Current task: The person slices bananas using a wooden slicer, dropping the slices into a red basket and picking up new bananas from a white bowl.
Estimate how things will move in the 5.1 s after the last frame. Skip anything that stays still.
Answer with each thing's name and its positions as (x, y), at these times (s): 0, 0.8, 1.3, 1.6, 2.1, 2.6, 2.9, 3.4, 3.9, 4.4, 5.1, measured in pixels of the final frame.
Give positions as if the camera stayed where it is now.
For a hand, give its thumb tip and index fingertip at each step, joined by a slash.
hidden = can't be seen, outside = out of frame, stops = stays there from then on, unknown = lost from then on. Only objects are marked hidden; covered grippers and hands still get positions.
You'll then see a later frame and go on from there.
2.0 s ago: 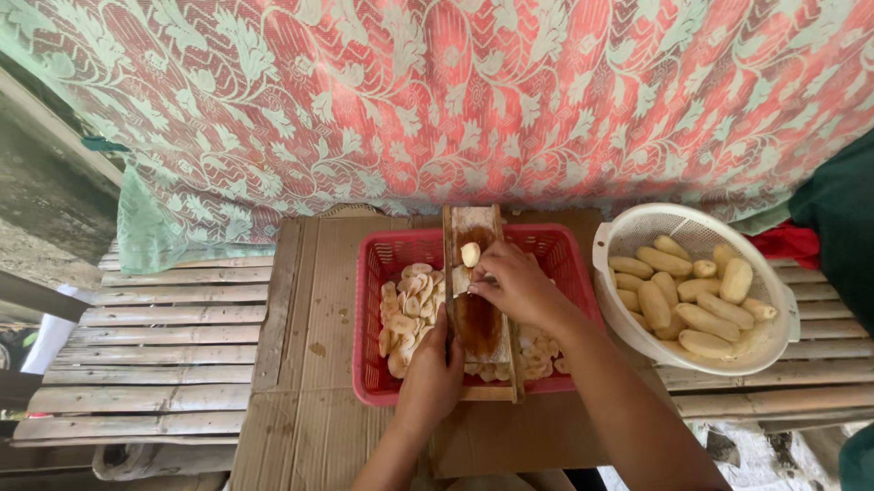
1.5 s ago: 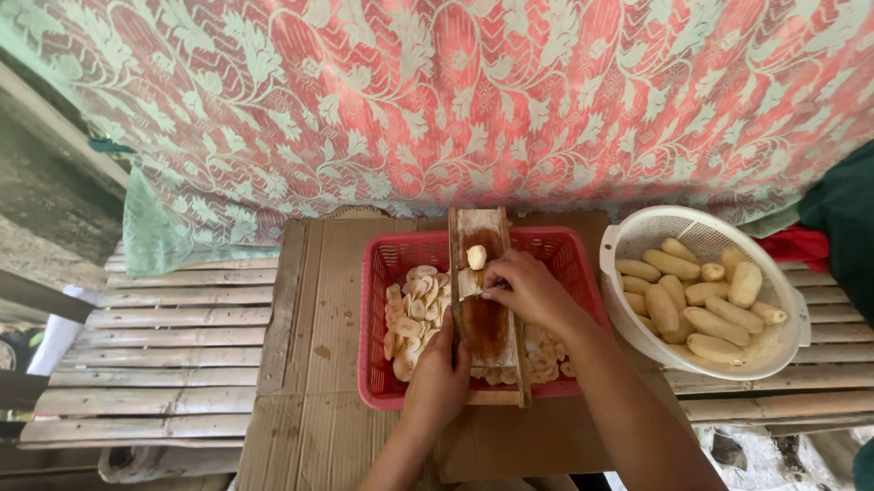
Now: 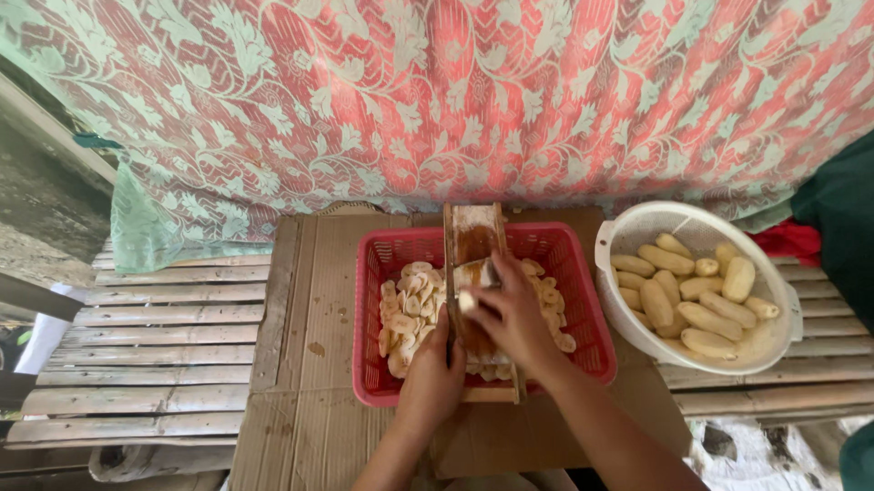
small peeled banana stub: (467, 301) (470, 289) (468, 327) (493, 296) (480, 301) (462, 301) (468, 256) (488, 303) (481, 268) (461, 304) (465, 294)
left hand: (457, 340)/(440, 303) (456, 340)/(439, 303) (457, 341)/(439, 306) (459, 342)/(436, 300) (466, 315)/(464, 296) (452, 330)/(432, 298) (456, 333)/(440, 299) stops
right hand: (469, 319)/(464, 295) (469, 305)/(463, 282) (469, 339)/(464, 311) (489, 302)/(485, 288) (489, 303)/(475, 291) (461, 316)/(460, 292) (467, 266)/(470, 245) (485, 316)/(486, 292) (482, 274)/(484, 255) (463, 318)/(461, 297) (467, 304)/(465, 286)

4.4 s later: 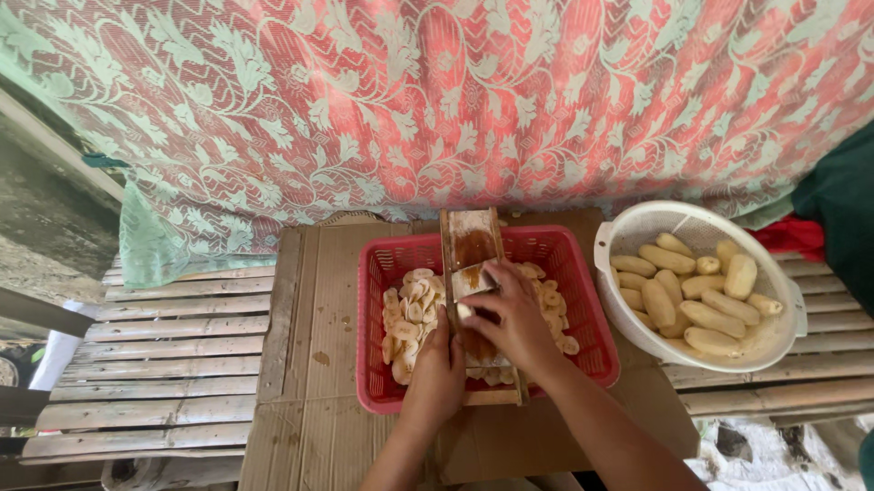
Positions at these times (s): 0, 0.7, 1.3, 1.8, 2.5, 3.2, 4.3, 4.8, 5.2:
small peeled banana stub: (464, 311) (467, 301) (459, 293) (461, 278) (461, 286) (461, 297) hidden hidden hidden
whole peeled banana: (658, 303) (658, 303) (658, 303) (658, 303) (658, 303) (658, 303) (658, 303) (668, 311) (648, 265)
right hand: (466, 325)/(463, 304) (470, 312)/(467, 293) (460, 306)/(456, 286) (463, 290)/(462, 274) (465, 291)/(463, 276) (464, 306)/(462, 290) (479, 221)/(476, 218) (649, 314)/(657, 289) (647, 273)/(647, 226)

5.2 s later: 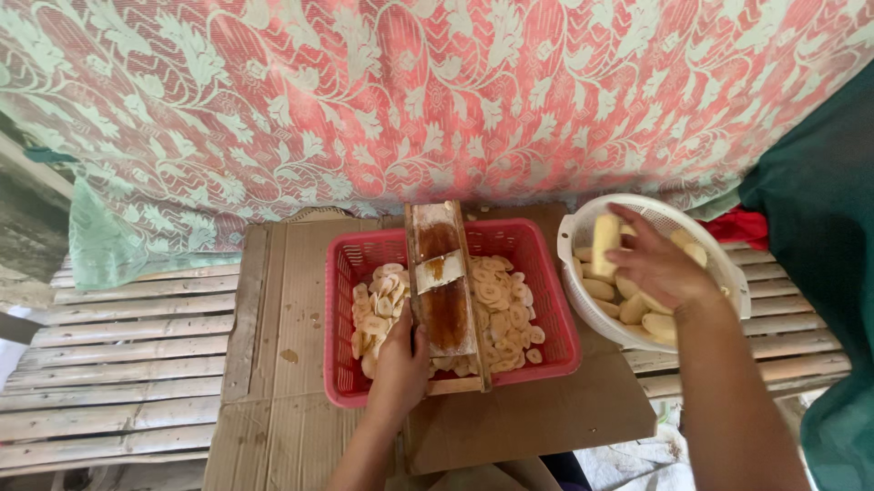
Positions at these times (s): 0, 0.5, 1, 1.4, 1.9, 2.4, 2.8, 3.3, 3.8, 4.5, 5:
whole peeled banana: (605, 245) (451, 255) (453, 281) (455, 299) (451, 283) (448, 263) (435, 219) (447, 221) (452, 228) (448, 254) (446, 242)
right hand: (609, 256)/(610, 210) (448, 266)/(455, 225) (450, 299)/(463, 256) (451, 318)/(467, 274) (447, 300)/(462, 259) (441, 282)/(456, 243) (424, 235)/(442, 200) (430, 233)/(450, 196) (438, 245)/(454, 207) (437, 269)/(456, 234) (433, 258)/(449, 228)

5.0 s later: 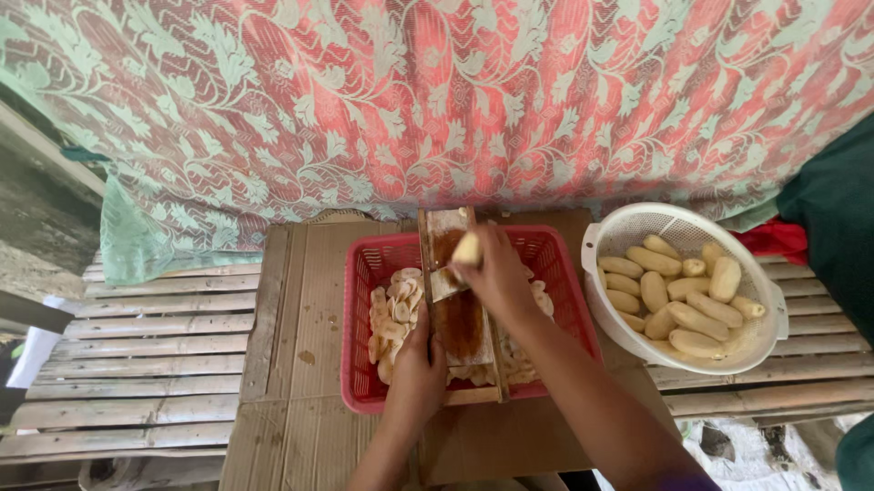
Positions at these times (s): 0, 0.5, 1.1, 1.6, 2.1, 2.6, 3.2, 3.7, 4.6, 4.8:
whole peeled banana: (466, 250) (467, 239) (464, 233) (457, 277) (474, 310) (476, 329) (466, 286) (466, 315) (468, 331) (464, 277)
right hand: (450, 266)/(467, 236) (451, 254)/(472, 218) (451, 253)/(468, 209) (449, 295)/(457, 264) (470, 321)/(473, 297) (470, 338)/(474, 310) (466, 301)/(471, 278) (479, 332)/(466, 304) (474, 347)/(469, 320) (472, 294)/(468, 271)

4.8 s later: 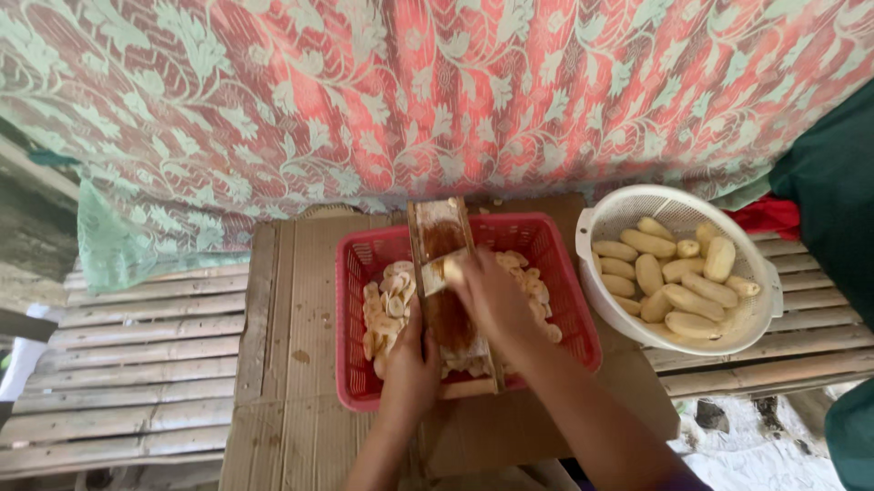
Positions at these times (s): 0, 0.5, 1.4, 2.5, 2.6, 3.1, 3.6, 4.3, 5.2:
wooden slicer: (451, 297) (448, 301) (448, 295) (453, 300) (451, 298) (377, 280) (427, 285) (497, 291) (483, 292)
whole peeled banana: (453, 270) (449, 290) (459, 327) (449, 333) (442, 270) (484, 248) (519, 236) (477, 237) (480, 312)
left hand: (428, 337)/(412, 300) (428, 336)/(410, 299) (426, 335)/(408, 301) (430, 333)/(411, 298) (433, 338)/(412, 300) (337, 308)/(343, 280) (391, 322)/(390, 287) (477, 326)/(455, 287) (463, 331)/(442, 294)
right hand: (463, 287)/(458, 264) (460, 300)/(460, 285) (471, 350)/(460, 321) (457, 348)/(449, 323) (450, 279)/(443, 260) (480, 244)/(483, 234) (526, 236)/(527, 220) (481, 244)/(478, 225) (490, 325)/(483, 301)

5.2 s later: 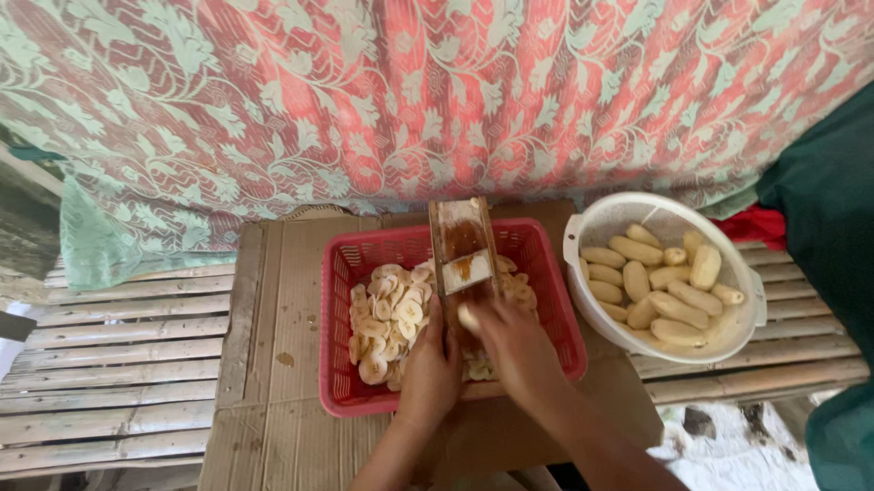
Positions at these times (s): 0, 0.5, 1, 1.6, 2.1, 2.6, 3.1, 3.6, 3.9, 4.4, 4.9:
whole peeled banana: (468, 316) (471, 327) (467, 329) (456, 304) (458, 320) (467, 325) (462, 326) (461, 326) (445, 241) (448, 242) (452, 249)
right hand: (478, 330)/(471, 305) (475, 332)/(469, 306) (476, 344)/(469, 317) (464, 312)/(457, 292) (470, 332)/(459, 309) (476, 340)/(469, 318) (473, 330)/(464, 306) (470, 332)/(464, 317) (449, 247)/(444, 234) (458, 249)/(452, 236) (455, 254)/(451, 240)

